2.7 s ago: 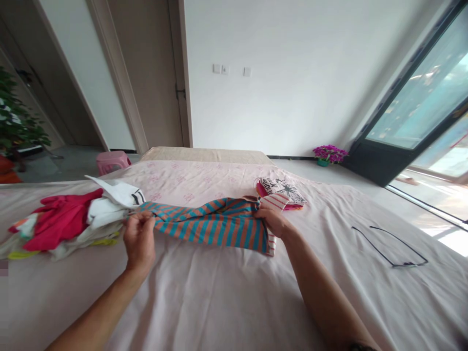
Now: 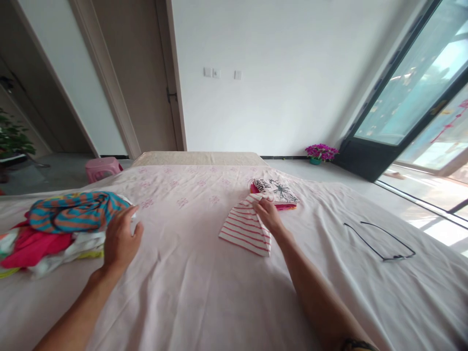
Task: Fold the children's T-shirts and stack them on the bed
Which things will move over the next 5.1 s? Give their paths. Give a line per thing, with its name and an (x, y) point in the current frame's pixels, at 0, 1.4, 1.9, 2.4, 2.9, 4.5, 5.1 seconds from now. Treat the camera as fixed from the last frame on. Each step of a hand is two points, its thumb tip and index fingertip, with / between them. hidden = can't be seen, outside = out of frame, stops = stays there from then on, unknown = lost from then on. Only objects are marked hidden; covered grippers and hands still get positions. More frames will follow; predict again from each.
white T-shirt with red stripes: hidden (214, 254) (207, 263) (207, 270) (207, 241) (62, 207) (62, 207)
pale pink T-shirt with black print: (276, 191) (276, 191) (276, 191) (276, 191) (276, 191) (276, 190) (268, 182)
left hand: (142, 220)/(139, 206) (178, 242)/(178, 250) (181, 254)/(177, 266) (188, 272)/(185, 278) (158, 221)/(158, 213) unknown

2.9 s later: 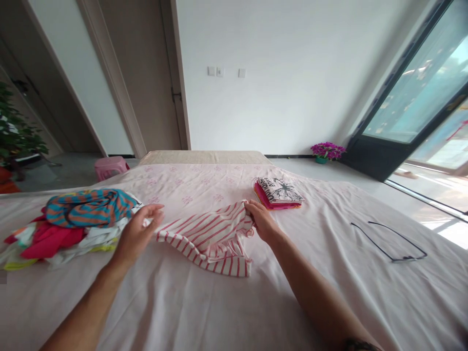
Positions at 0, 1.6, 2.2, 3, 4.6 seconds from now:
white T-shirt with red stripes: (212, 237) (77, 202) stops
pale pink T-shirt with black print: (279, 190) (280, 188) (273, 181) hidden (220, 226)
right hand: (244, 203)/(248, 210) (272, 204)/(270, 194) (274, 186)/(275, 181) unknown

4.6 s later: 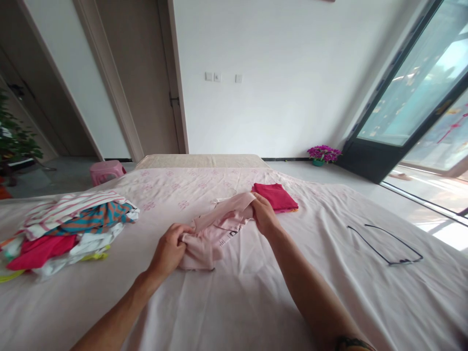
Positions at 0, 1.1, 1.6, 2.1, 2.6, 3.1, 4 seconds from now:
pale pink T-shirt with black print: (216, 231) hidden hidden (70, 218) stops
dark red T-shirt: (276, 196) (276, 196) (276, 196) (276, 192) (274, 195) (204, 228) (209, 233)
right hand: (248, 198)/(246, 201) (244, 199)/(242, 191) (262, 210)/(269, 195) (271, 204)/(272, 196) (274, 202)/(273, 199) (233, 212)/(231, 205) (251, 204)/(249, 200)

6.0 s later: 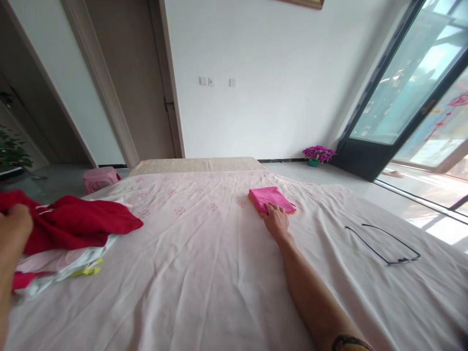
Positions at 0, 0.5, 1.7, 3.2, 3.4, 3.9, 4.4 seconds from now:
bright pink T-shirt: (271, 199) (242, 200) (194, 221) (187, 257) (181, 248) (145, 238) (77, 220)
orange T-shirt with yellow print: (257, 207) (257, 207) (257, 207) (257, 207) (257, 207) (257, 207) (271, 202)
right hand: (264, 212)/(265, 204) (258, 195)/(256, 197) (242, 214)/(241, 209) (248, 194)/(250, 198) (252, 193)/(255, 196) (247, 207)/(245, 205) (262, 213)/(261, 209)

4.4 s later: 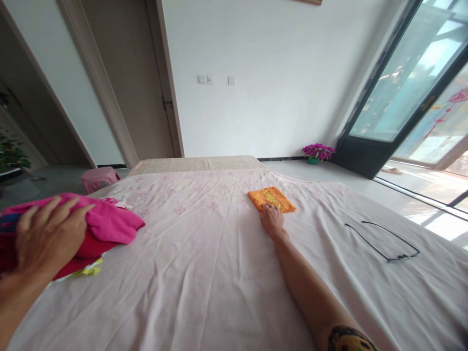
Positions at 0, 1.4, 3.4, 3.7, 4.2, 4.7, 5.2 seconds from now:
orange T-shirt with yellow print: (271, 200) (204, 239) (203, 246) (127, 168) (36, 209) (31, 213) (31, 213)
left hand: (90, 222)/(99, 211) (144, 244)/(150, 235) (174, 205)/(179, 204) (86, 149)/(97, 140) (36, 220)/(37, 213) (102, 241)/(106, 224) (138, 258)/(141, 245)
right hand: (262, 212)/(261, 207) (234, 213)/(231, 210) (239, 199)/(236, 199) (232, 222)/(229, 219) (229, 238)/(222, 237) (231, 238)/(224, 236) (264, 226)/(264, 216)

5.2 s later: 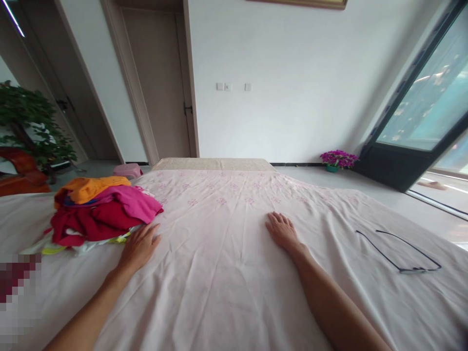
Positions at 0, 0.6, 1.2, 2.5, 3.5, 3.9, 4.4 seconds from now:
orange T-shirt with yellow print: (89, 188) (89, 188) (89, 188) (89, 188) (96, 171) (220, 230) (218, 230)
left hand: (158, 236)/(160, 226) (158, 235)/(159, 226) (156, 234)/(158, 227) (136, 214)/(143, 204) (124, 161)/(126, 158) (204, 226)/(209, 220) (190, 235)/(190, 224)

